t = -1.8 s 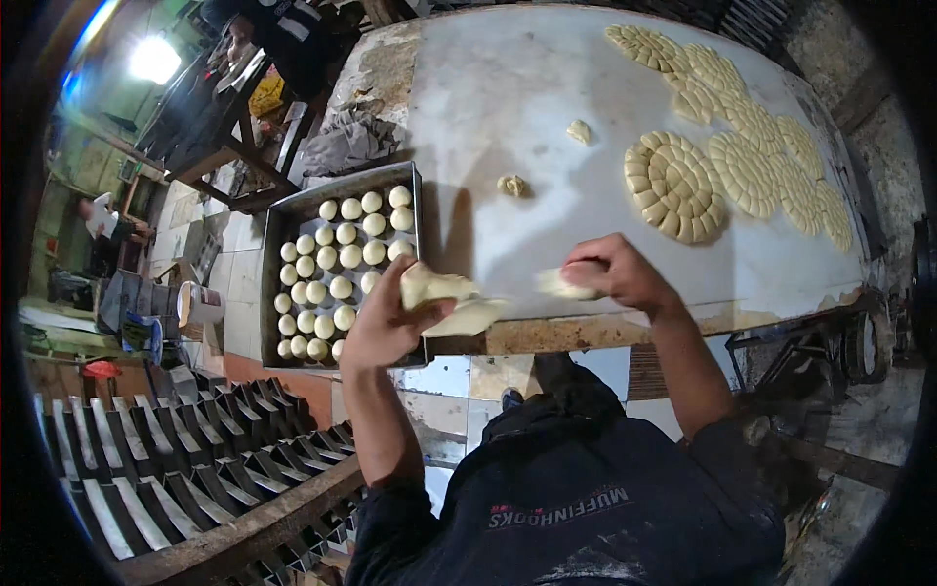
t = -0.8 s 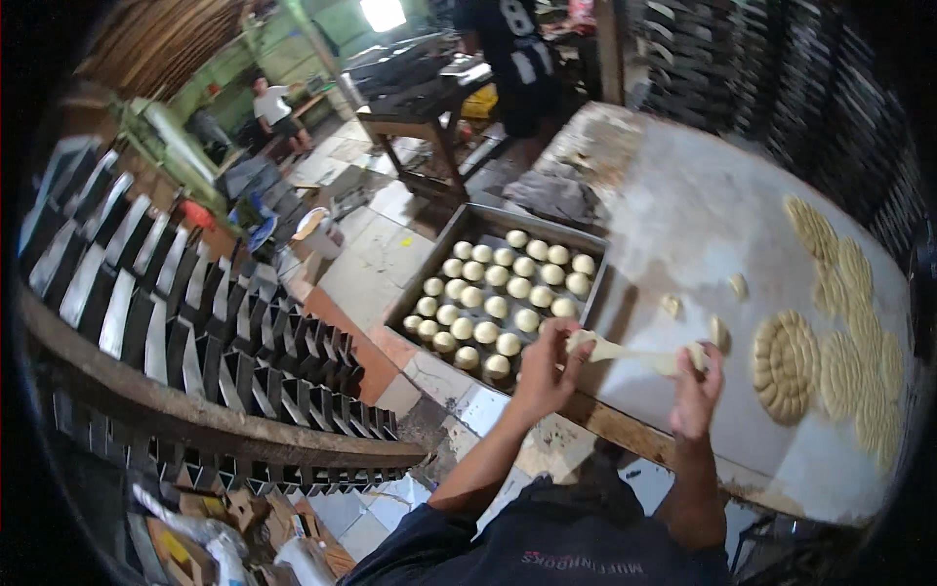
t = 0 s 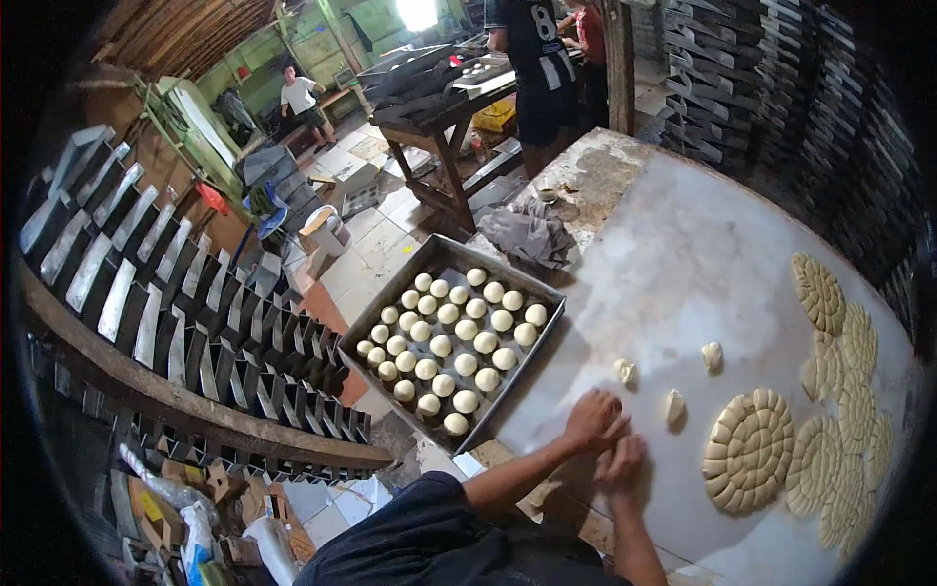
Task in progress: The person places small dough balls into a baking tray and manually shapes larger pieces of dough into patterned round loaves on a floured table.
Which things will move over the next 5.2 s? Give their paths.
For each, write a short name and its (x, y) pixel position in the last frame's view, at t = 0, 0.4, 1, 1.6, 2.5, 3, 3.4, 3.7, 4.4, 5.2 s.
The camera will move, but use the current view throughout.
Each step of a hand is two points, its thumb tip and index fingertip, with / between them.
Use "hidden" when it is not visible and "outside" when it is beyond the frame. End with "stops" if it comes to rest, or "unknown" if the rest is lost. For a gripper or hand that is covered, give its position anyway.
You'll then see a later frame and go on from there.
small ragged dough scrap: (625, 371) (625, 371) (626, 396) (669, 437) (611, 370) stops
left hand: (614, 422)/(610, 411) (595, 388)/(595, 373) (624, 395)/(623, 400) (661, 442)/(665, 430) (539, 454)/(547, 468) (503, 478)/(506, 474) (579, 481)/(567, 480) (559, 456)/(558, 451) (566, 416)/(573, 408) (568, 463)/(581, 446)
right hand: (613, 459)/(621, 456) (622, 446)/(629, 446) (630, 399)/(629, 396) (668, 435)/(666, 446) (544, 465)/(553, 460) (505, 480)/(511, 481) (612, 459)/(620, 466) (623, 483)/(630, 483) (628, 460)/(635, 454) (632, 475)/(633, 477)

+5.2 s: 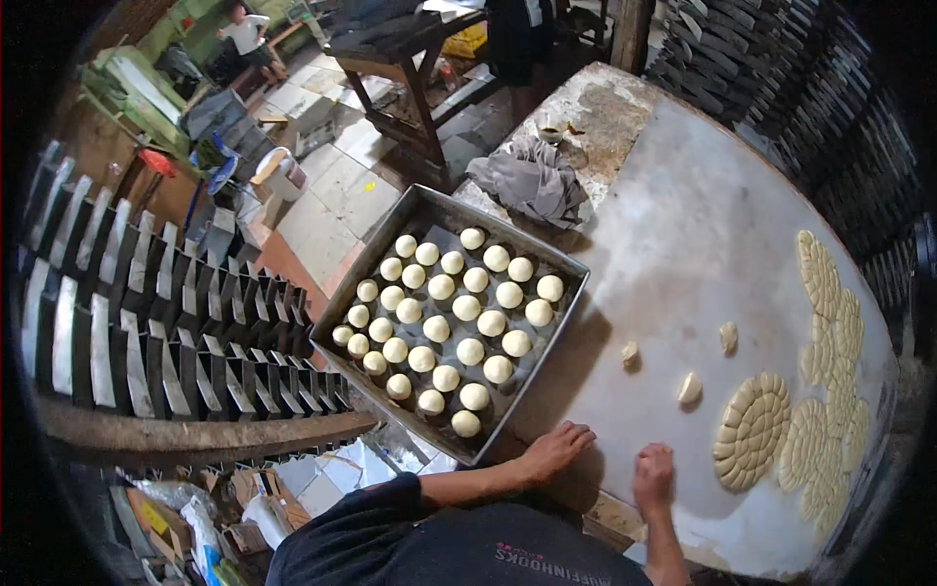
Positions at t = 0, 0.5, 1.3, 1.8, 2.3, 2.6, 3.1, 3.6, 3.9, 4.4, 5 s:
small dough ball: hidden hidden hidden (786, 352) (739, 348) (634, 394) (435, 457) (477, 410) hidden hidden hidden
small dough ball: hidden hidden hidden hidden hidden hidden (471, 465) (668, 430) hidden hidden hidden
left hand: (583, 449)/(596, 432) (427, 236)/(425, 209) (696, 293)/(712, 274) (789, 350)/(789, 326) (753, 343)/(741, 332) (652, 396)/(640, 372) (450, 463)/(434, 437) (494, 418)/(480, 404) (556, 409)/(556, 388) (556, 415)/(556, 405) (582, 377)/(581, 366)
right hand: (644, 457)/(646, 458) (492, 270)/(498, 247) (650, 424)/(664, 408) (721, 523)/(726, 520) (730, 514)/(735, 512) (728, 491)/(732, 489) (483, 454)/(465, 430) (670, 423)/(664, 415) (635, 470)/(644, 461) (632, 460)/(637, 452) (647, 430)/(652, 425)

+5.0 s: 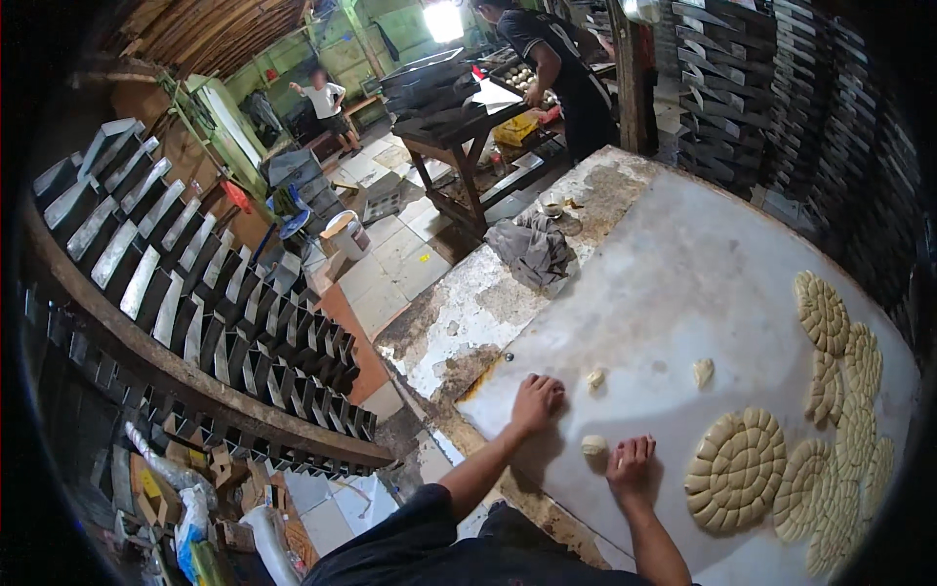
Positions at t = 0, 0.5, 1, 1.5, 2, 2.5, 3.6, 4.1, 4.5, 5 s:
small ragged dough scrap: (596, 379) (596, 379) (596, 379) (597, 370) (599, 360) (587, 364) stops
small dough ball: hidden (617, 483) hidden hidden hidden (548, 443) hidden hidden hidden hidden
left hand: (560, 403)/(558, 392) (553, 455)/(565, 432) (571, 482)/(572, 476) (463, 432)/(462, 444) (448, 397)/(456, 405) (541, 429)/(550, 410) (565, 441)/(570, 412) (572, 435)/(572, 424) (566, 412)/(567, 400) (564, 415)/(565, 397)
right hand: (617, 456)/(622, 452) (617, 460)/(612, 464) (577, 471)/(581, 474) (603, 375)/(618, 366) (589, 362)/(598, 359) (547, 420)/(545, 419) (621, 477)/(623, 478) (596, 502)/(603, 498) (620, 470)/(627, 466) (628, 461)/(631, 460)

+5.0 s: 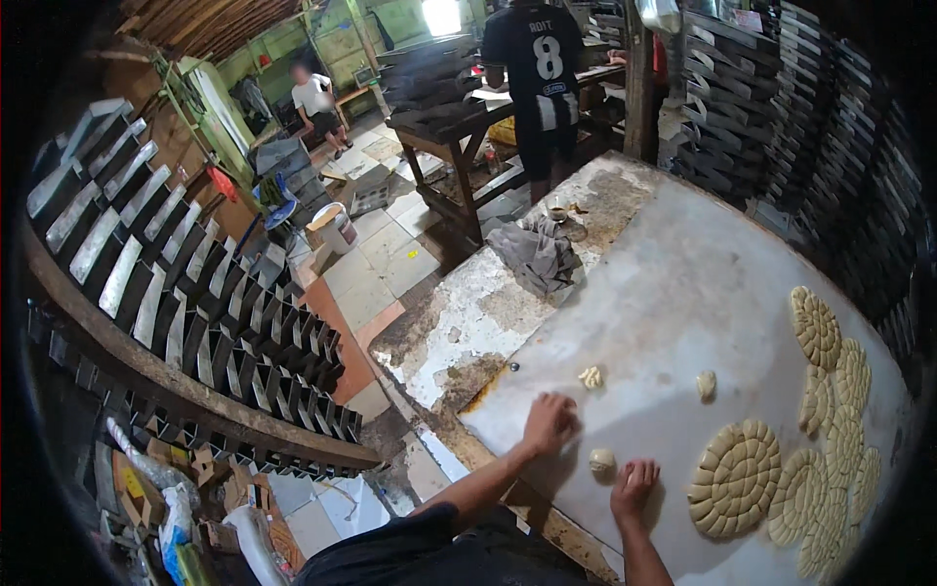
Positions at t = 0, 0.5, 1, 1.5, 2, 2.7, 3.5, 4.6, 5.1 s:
small ragged dough scrap: (590, 378) (590, 378) (612, 378) (633, 378) (640, 384) (640, 384) (640, 384) hidden hidden
left hand: (567, 426)/(569, 408) (532, 431)/(548, 399) (470, 422)/(475, 426) (537, 444)/(539, 435) (579, 418)/(576, 407) (563, 459)/(572, 440) outside/(187, 568) unknown
right hand: (632, 471)/(635, 470) (546, 421)/(538, 434) (582, 373)/(589, 368) (634, 392)/(643, 383) (628, 478)/(633, 475) (626, 500)/(627, 498) (597, 470)/(606, 455) (272, 462)/(262, 453) (261, 402)/(256, 391)

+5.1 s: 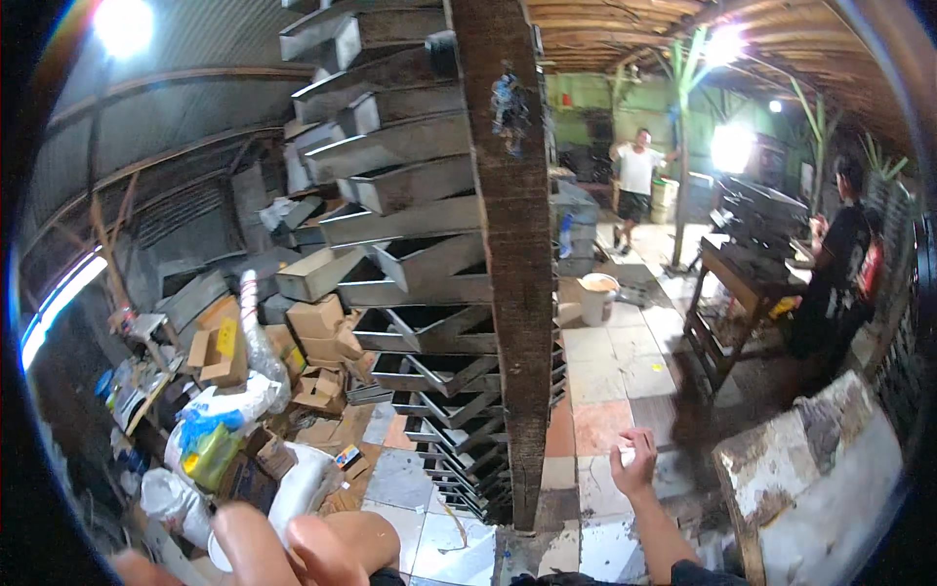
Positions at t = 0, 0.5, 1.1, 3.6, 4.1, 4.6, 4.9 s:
right hand: (619, 447)/(625, 436) (651, 430)/(657, 423) (306, 176)/(278, 161) unknown

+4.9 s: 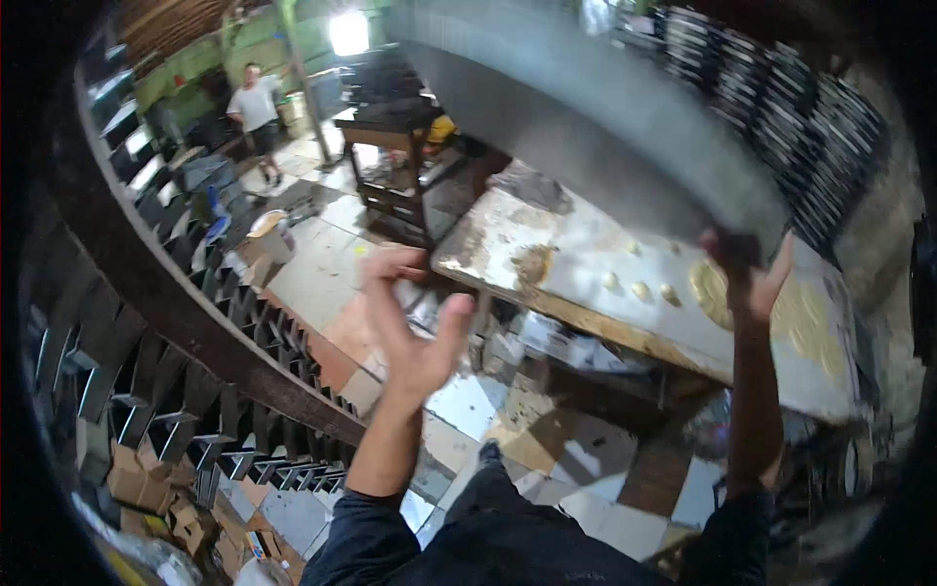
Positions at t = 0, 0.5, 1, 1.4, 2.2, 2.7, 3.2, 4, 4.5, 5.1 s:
empty metal baking tray with dark circles: (600, 125) (510, 237) (514, 239) (519, 226) stops
small dough ball: (611, 281) (611, 281) (611, 281) (611, 281) (612, 290) (613, 296) (525, 272) hidden hidden (605, 250)
small dough ball: (669, 294) (669, 294) (669, 294) (672, 297) hidden hidden (552, 259) hidden hidden (611, 258)
torn chunk of dough: hidden hidden hidden hidden hidden hidden hidden (743, 265) (723, 272) (700, 254)
left hand: (462, 296)/(417, 258) (513, 288)/(495, 249) (507, 307)/(496, 292) (575, 268)/(564, 249) (597, 315)/(599, 306) (602, 318)/(608, 300) (515, 295)/(520, 280) (733, 260)/(727, 262) (728, 262)/(718, 261) (706, 256)/(697, 245)
right hand: (719, 240)/(749, 215) (575, 270)/(582, 269) (556, 309)/(553, 299) (671, 304)/(677, 297) (664, 341)/(667, 336) (671, 335)/(671, 335) (542, 289)/(542, 278) (749, 377)/(752, 374) (747, 375)/(750, 374) (731, 343)/(728, 344)

